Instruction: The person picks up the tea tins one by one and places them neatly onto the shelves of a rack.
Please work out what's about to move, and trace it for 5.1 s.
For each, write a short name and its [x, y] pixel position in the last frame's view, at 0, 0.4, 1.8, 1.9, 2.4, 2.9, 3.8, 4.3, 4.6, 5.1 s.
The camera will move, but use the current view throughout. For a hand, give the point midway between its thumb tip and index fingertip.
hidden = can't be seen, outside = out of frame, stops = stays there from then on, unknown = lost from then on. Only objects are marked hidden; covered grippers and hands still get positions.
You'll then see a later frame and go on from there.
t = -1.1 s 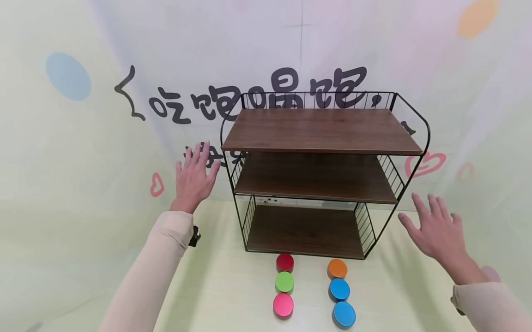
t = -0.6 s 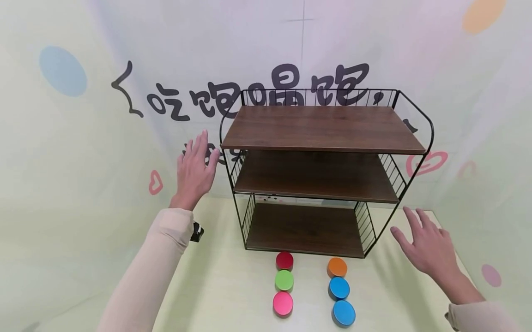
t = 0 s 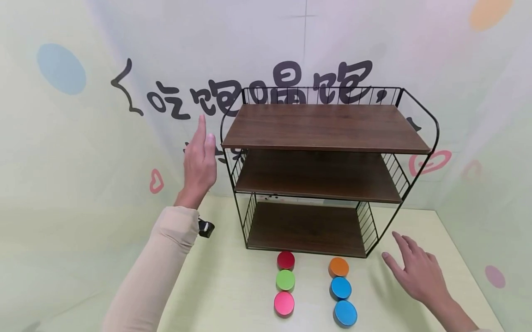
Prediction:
blue round tea tin: [345, 314] [345, 314] [345, 314] [345, 314] [345, 314] [345, 314] [345, 311] [348, 297] [350, 285] [356, 266]
left hand: [200, 124] [205, 121] [220, 126] stops
right hand: [381, 242] [367, 255] [335, 307] [335, 310] [334, 314] [332, 314] [332, 313] [335, 298] [338, 286] [344, 268]

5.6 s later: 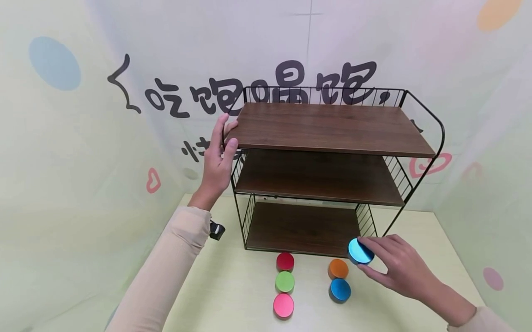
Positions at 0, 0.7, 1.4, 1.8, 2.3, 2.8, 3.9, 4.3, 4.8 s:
blue round tea tin: [361, 251] [368, 231] [376, 207] [387, 190] [399, 170] [411, 150] [419, 136] stops
right hand: [351, 254] [359, 234] [367, 211] [377, 193] [390, 173] [405, 151] [413, 132] stops

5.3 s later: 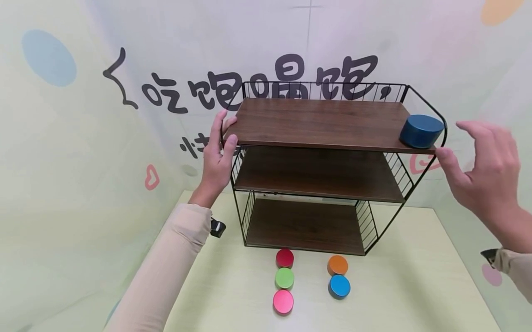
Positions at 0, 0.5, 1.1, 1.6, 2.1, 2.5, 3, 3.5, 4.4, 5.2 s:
right hand: [443, 137] [431, 179] [399, 212] [366, 238] [342, 259] [333, 273] [329, 284] [329, 285] [329, 288] [325, 281]

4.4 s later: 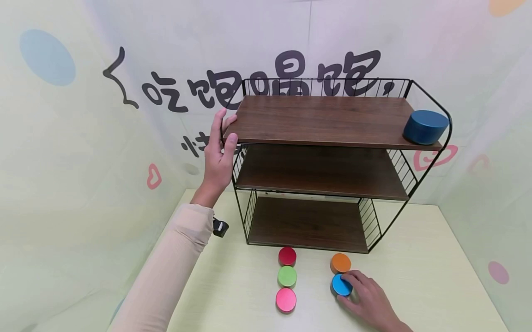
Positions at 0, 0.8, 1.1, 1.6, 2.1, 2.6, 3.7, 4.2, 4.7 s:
blue round tea tin: [342, 285] [339, 277] [340, 270] [342, 251] [346, 233] [350, 215] [369, 159] [376, 136] [381, 126]
right hand: [332, 286] [328, 279] [329, 270] [331, 253] [337, 236] [341, 219] [358, 162] [367, 138] [372, 123]

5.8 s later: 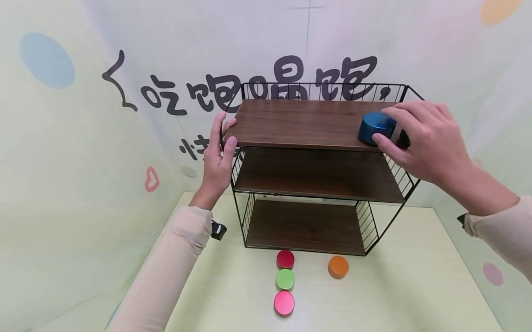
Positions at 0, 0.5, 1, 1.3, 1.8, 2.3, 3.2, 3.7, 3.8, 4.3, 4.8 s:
right hand: [371, 125] [394, 134] [397, 162] [387, 183] [370, 204] [358, 227] [340, 249] [336, 259] [335, 261] [330, 266] [330, 267]

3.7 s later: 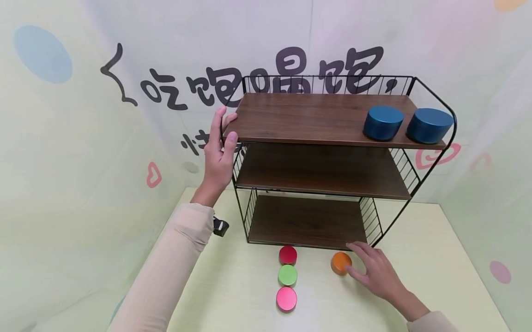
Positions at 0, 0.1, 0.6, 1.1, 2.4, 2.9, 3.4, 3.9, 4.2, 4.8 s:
orange round tea tin: [341, 263] [341, 263] [341, 263] [342, 263] [332, 256] [329, 251] [326, 248] [324, 236] [323, 229] [322, 210]
right hand: [339, 255] [338, 257] [332, 262] [333, 263] [324, 257] [320, 253] [317, 249] [314, 239] [314, 231] [315, 213]

